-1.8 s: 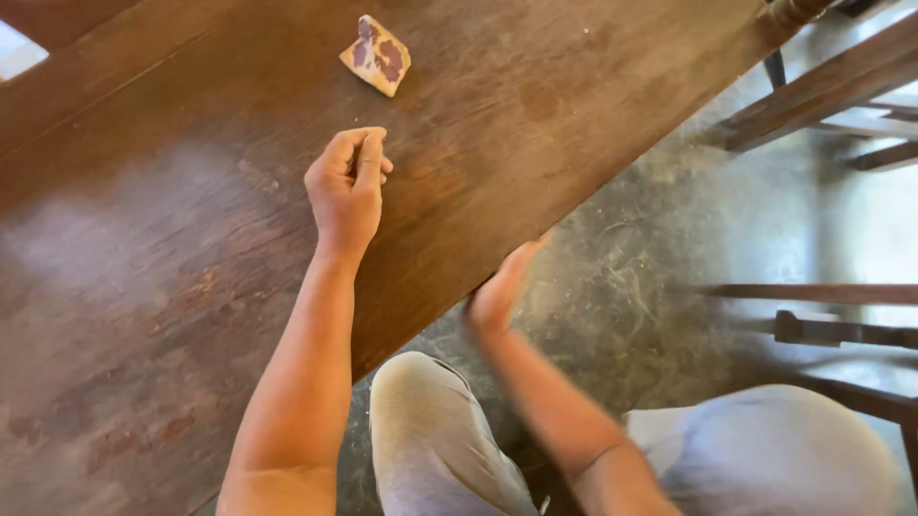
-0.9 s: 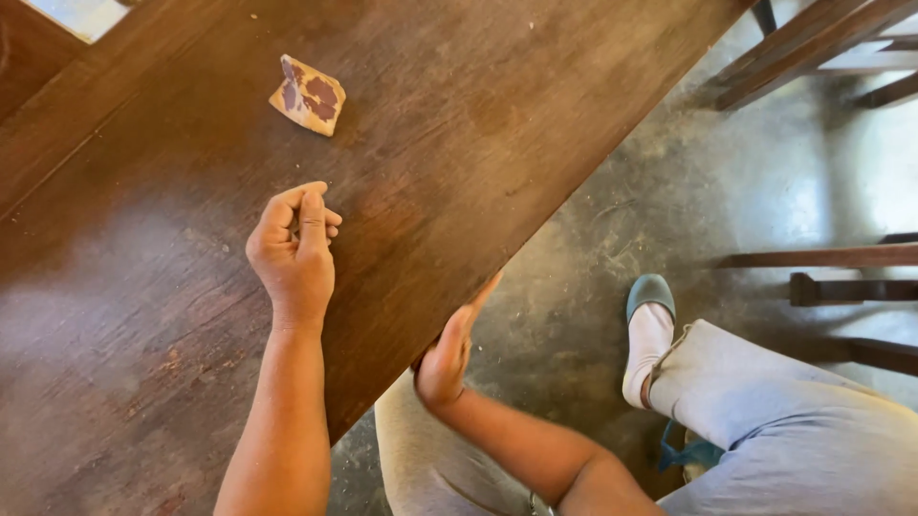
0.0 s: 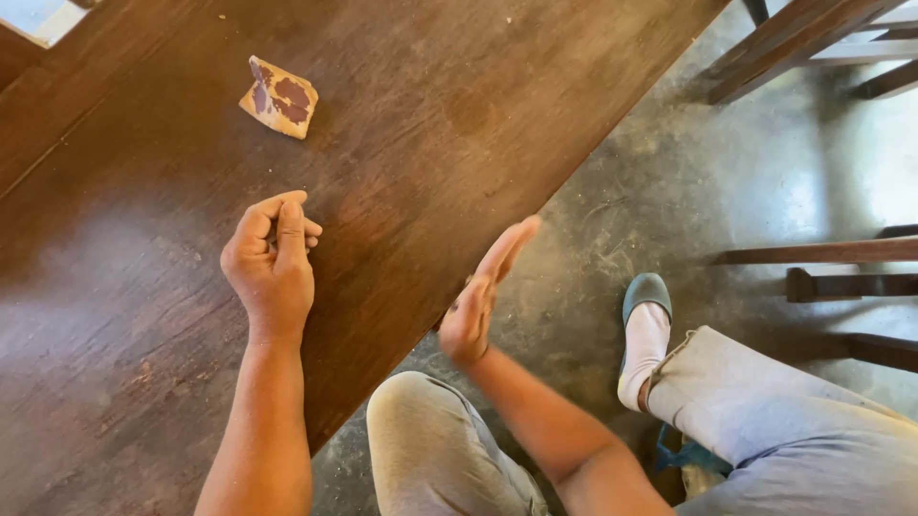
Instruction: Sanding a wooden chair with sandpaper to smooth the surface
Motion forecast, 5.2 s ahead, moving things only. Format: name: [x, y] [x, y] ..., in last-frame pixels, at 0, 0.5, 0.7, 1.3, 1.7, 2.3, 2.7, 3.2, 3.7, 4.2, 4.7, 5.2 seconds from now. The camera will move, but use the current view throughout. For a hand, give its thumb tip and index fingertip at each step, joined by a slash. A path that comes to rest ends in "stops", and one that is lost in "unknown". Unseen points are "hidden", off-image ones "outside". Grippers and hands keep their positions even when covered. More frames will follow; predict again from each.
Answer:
folded tan sandpaper piece: [462, 298] [488, 264] [620, 152] hidden hidden [620, 180] [665, 122] [726, 45] hidden hidden hidden hidden
left hand: [289, 207]/[300, 199] [283, 206]/[294, 197] [288, 204]/[301, 199] [292, 204]/[305, 198] [283, 200]/[294, 194] [292, 194]/[301, 193] [289, 199]/[298, 195] [300, 205]/[291, 187] [429, 260]/[379, 228] [434, 260]/[383, 234] [437, 271]/[378, 248] [436, 265]/[377, 245]
right hand: [485, 277]/[520, 225] [516, 230]/[537, 170] [614, 133]/[645, 93] [531, 230]/[561, 185] [576, 171]/[613, 135] [676, 178]/[642, 170] [660, 87]/[691, 65] [730, 24]/outside [745, 17]/[742, 2] [726, 19]/outside [706, 36]/[743, 3] [736, 10]/[750, 1]

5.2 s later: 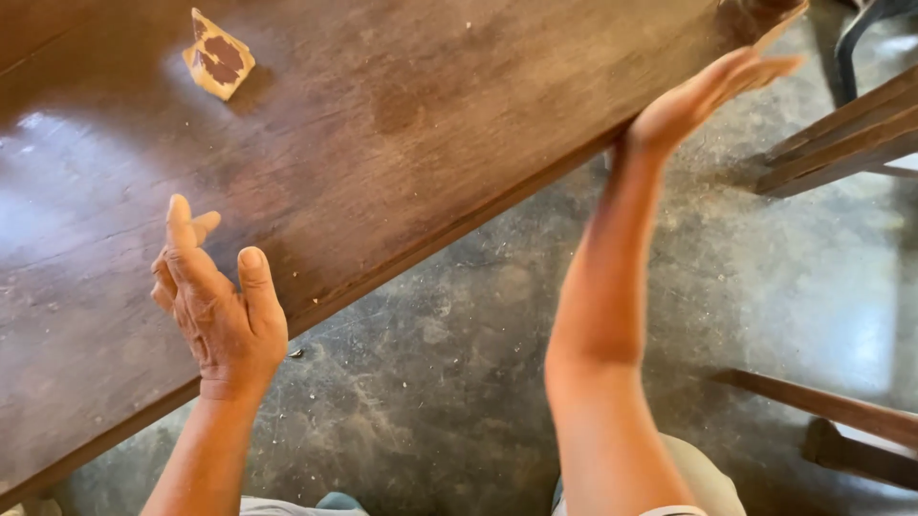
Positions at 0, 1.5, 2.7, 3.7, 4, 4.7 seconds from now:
folded tan sandpaper piece: hidden hidden [586, 179] hidden hidden [426, 279]
left hand: [252, 253]/[180, 208] [274, 242]/[194, 196] [271, 246]/[190, 201] [269, 241]/[188, 198] [268, 243]/[189, 200] [265, 251]/[184, 211]
right hand: [747, 66]/[785, 66] [732, 74]/[762, 58] [612, 140]/[659, 117] [595, 124]/[667, 80] [623, 129]/[696, 74] [448, 248]/[524, 195]

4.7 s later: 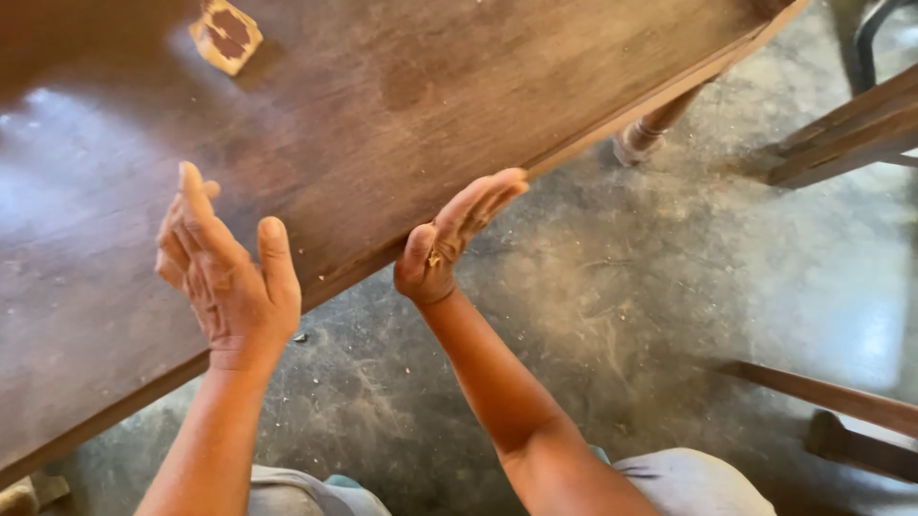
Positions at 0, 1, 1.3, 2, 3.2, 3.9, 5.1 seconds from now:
folded tan sandpaper piece: [435, 257] [682, 115] [627, 148] [445, 253] hidden hidden hidden
left hand: [274, 224]/[193, 180] [278, 216]/[201, 166] [280, 217]/[203, 168] [268, 226]/[182, 181] [259, 227]/[187, 179] [258, 224]/[187, 177] [515, 86]/outside
right hand: [457, 225]/[536, 173] [719, 68]/[759, 50] [713, 80]/[743, 65] [448, 200]/[483, 133] [679, 64]/[747, 14] [692, 91]/[725, 70] outside

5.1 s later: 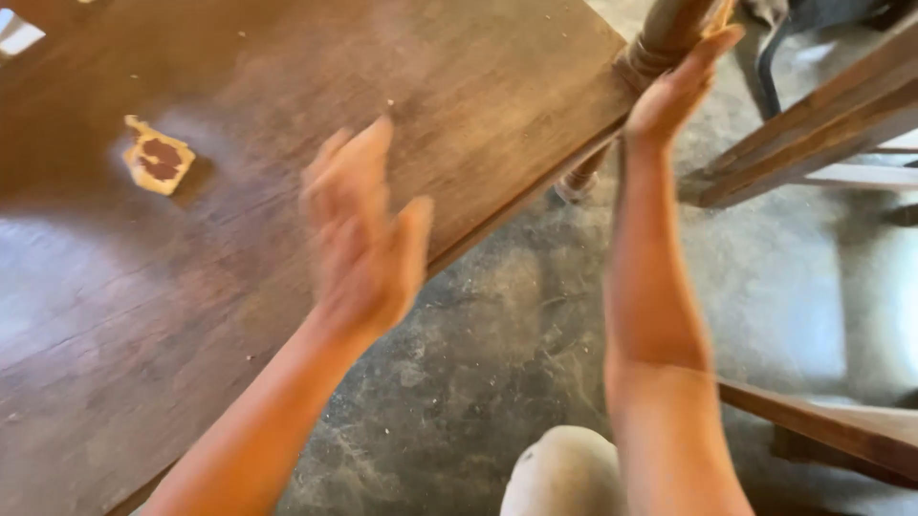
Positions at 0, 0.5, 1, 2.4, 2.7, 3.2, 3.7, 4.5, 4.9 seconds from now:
left hand: [416, 207]/[379, 138] [559, 67]/[513, 10] [560, 64]/[515, 7] [554, 56]/[508, 4] [554, 58]/[508, 6] [524, 47]/[495, 8] [351, 288]/[354, 217] [24, 440]/outside [4, 464]/outside
right hand: [737, 58]/[751, 18] [682, 98]/[670, 66] [661, 120]/[647, 98] [541, 150]/[614, 134] [619, 108]/[674, 95] [612, 155]/[638, 121] [454, 246]/[507, 211] [433, 292]/[484, 243] [286, 395]/[323, 349]

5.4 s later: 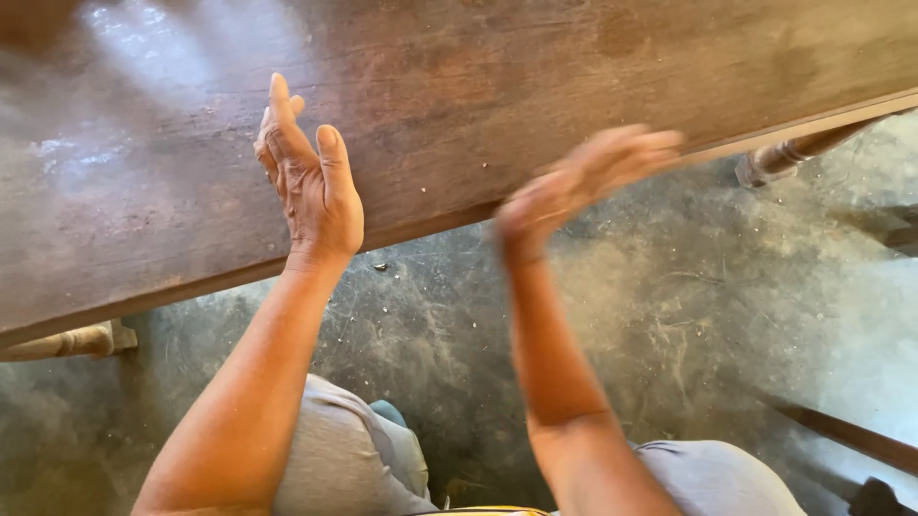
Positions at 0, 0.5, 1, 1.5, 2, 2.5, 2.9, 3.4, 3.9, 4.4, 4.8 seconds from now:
folded tan sandpaper piece: hidden [556, 192] [468, 209] [385, 226] [307, 241] [549, 170] [804, 95] hidden hidden hidden outside
left hand: [326, 132]/[279, 80] [326, 130]/[279, 78] [339, 122]/[289, 74] [222, 122]/[176, 74] [34, 176]/[6, 153] [91, 171]/[41, 147] [340, 169]/[292, 110] [336, 163]/[281, 105] [320, 156]/[265, 102] [321, 160]/[265, 102] outside
right hand: [571, 180]/[641, 143] [596, 183]/[639, 164] [737, 153]/[765, 129] [520, 203]/[544, 134] [244, 273]/[212, 245] [645, 138]/[646, 82] [824, 113]/[836, 73] outside outside outside outside

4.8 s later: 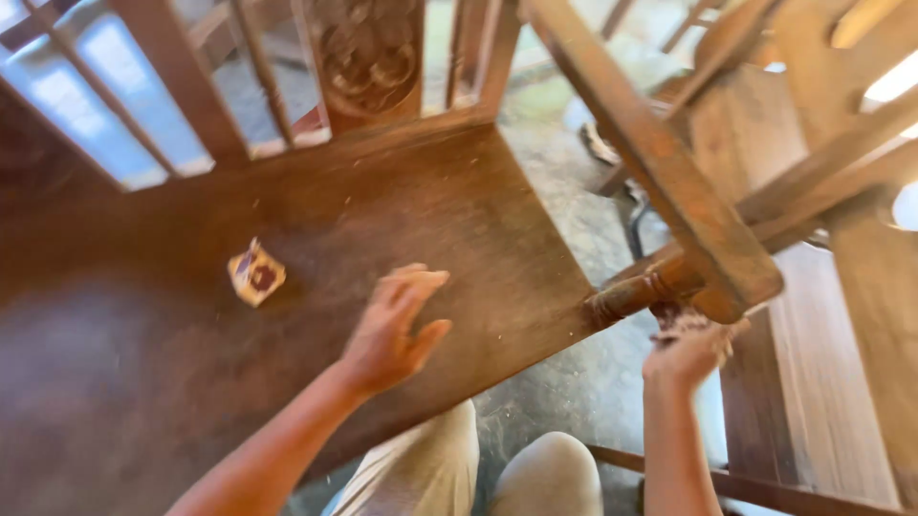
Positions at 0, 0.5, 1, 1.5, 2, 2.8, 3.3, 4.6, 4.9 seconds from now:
folded tan sandpaper piece: [686, 330] [674, 260] [659, 173] hidden hidden hidden hidden hidden hidden
left hand: [440, 328]/[438, 279] [465, 264]/[470, 232] [450, 251]/[458, 234] [452, 248]/[460, 229] [455, 247]/[460, 224] [461, 260]/[468, 238] stops
right hand: [738, 318]/[716, 315] [591, 125]/[623, 110] [635, 137]/[666, 112] [534, 42]/[559, 3] [508, 51]/[552, 7] [621, 117]/[646, 105] [559, 37]/[587, 29] [487, 31]/[534, 7] [616, 189]/[669, 122]

